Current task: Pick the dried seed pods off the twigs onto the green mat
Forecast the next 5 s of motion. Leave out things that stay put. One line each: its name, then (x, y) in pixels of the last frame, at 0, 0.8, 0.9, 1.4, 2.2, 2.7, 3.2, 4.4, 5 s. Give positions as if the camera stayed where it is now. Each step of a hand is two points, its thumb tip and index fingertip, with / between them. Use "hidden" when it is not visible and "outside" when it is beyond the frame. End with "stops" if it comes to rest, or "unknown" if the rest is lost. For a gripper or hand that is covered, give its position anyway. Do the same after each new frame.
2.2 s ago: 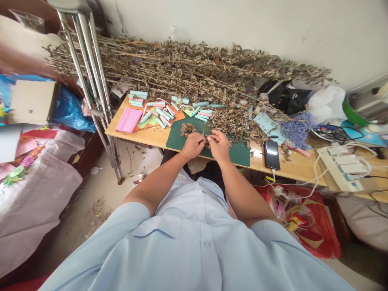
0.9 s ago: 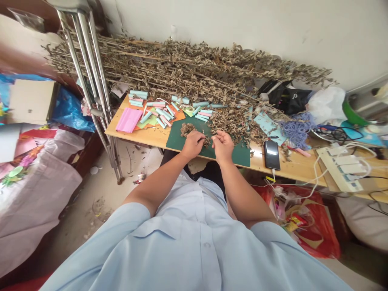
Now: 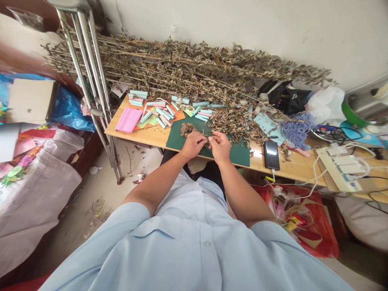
small dried twig: (208, 139) (209, 139) (209, 139) (207, 139) (211, 138) (208, 155) hidden hidden hidden
small dried twig with pods: hidden hidden hidden hidden hidden hidden (225, 144) (211, 138) (206, 140)
right hand: (210, 137)/(213, 133) (211, 138)/(214, 133) (211, 138)/(214, 132) (209, 139)/(211, 132) (216, 136)/(219, 131) (209, 158)/(209, 153) (225, 145)/(227, 140) (217, 137)/(216, 137) (206, 142)/(205, 142)

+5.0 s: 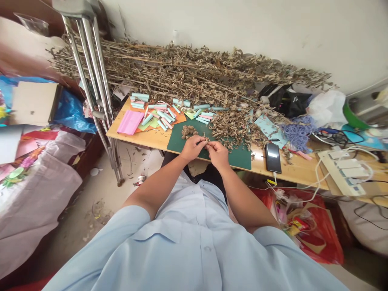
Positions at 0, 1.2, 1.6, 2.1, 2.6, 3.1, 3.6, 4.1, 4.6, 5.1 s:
right hand: (207, 145)/(206, 145) (213, 141)/(210, 143) (208, 143)/(208, 139) (210, 142)/(209, 142) (211, 142)/(210, 142) (214, 140)/(213, 140) (211, 142)/(209, 138) (209, 143)/(209, 139) (213, 141)/(211, 141) (209, 143)/(208, 140)

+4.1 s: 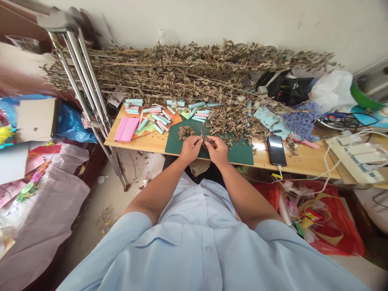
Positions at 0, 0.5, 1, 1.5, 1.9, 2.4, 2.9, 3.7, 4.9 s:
small dried twig with pods: (206, 141) (205, 141) (206, 141) (205, 142) (206, 142) (206, 142) (205, 151) hidden hidden
left hand: (201, 140)/(204, 142) (201, 140)/(203, 143) (202, 140)/(204, 142) (203, 141)/(205, 141) (202, 142)/(204, 143) (202, 140)/(205, 140) (200, 139)/(204, 136) (203, 142)/(204, 132) (204, 140)/(207, 140)
right hand: (207, 142)/(206, 138) (211, 140)/(209, 139) (207, 143)/(205, 139) (208, 142)/(205, 141) (210, 141)/(208, 140) (210, 142)/(207, 140) (210, 157)/(205, 154) (206, 139)/(205, 139) (207, 139)/(206, 141)

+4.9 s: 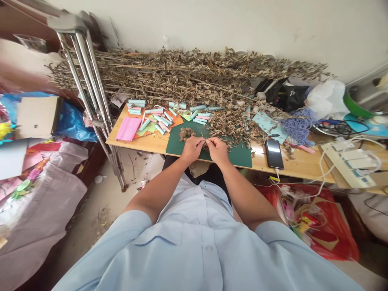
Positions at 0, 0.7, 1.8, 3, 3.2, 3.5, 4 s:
short dried sprig: hidden hidden hidden (228, 141) (225, 143) (210, 143) (207, 143)
right hand: (207, 140)/(206, 142) (207, 143)/(207, 145) (230, 143)/(227, 141) (229, 137)/(228, 136) (225, 138)/(224, 137) (214, 141)/(213, 142) (208, 144)/(207, 143)

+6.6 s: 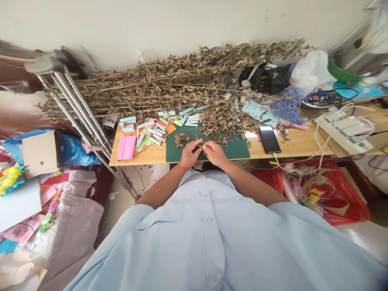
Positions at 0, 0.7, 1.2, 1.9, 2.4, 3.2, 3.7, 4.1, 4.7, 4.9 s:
short dried sprig: (202, 145) (202, 145) (204, 145) (201, 145) (201, 146) (202, 147) (202, 146) (202, 147) (205, 154) hidden
left hand: (201, 148)/(203, 141) (202, 148)/(203, 152) (201, 146)/(203, 148) (201, 146)/(203, 148) (200, 146)/(201, 149) (200, 147)/(203, 149) (200, 147)/(202, 149) (200, 148)/(202, 150) (198, 145)/(200, 146) (198, 145)/(200, 146)
right hand: (204, 147)/(205, 151) (204, 146)/(204, 150) (208, 142)/(209, 147) (204, 146)/(204, 149) (204, 147)/(203, 149) (204, 147)/(203, 149) (204, 147)/(203, 149) (204, 148)/(203, 149) (207, 157)/(206, 158) (209, 164)/(208, 166)

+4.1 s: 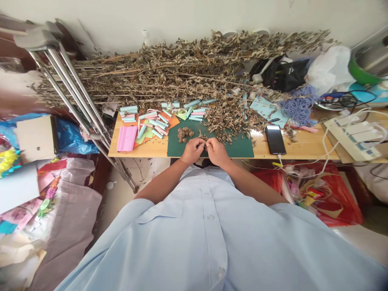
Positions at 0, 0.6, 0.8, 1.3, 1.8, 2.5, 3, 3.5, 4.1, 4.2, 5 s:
short dried sprig: (206, 143) (208, 151) hidden hidden hidden hidden hidden hidden hidden hidden hidden
thin dried sprig: hidden hidden hidden hidden hidden hidden (222, 143) (210, 143) stops
left hand: (203, 144)/(205, 146) (201, 141)/(203, 142) (201, 141)/(203, 142) (202, 140)/(203, 139) (203, 138)/(206, 136) (206, 140)/(207, 138) (207, 142)/(208, 139) (207, 143)/(210, 142) (205, 142)/(206, 144) (204, 142)/(205, 143) (203, 140)/(204, 137)
right hand: (207, 144)/(206, 146) (210, 154)/(208, 155) (211, 162)/(210, 163) (214, 162)/(210, 163) (219, 156)/(215, 156) (226, 146)/(225, 147) (224, 145)/(223, 146) (213, 145)/(212, 145) (213, 140)/(215, 136) stops

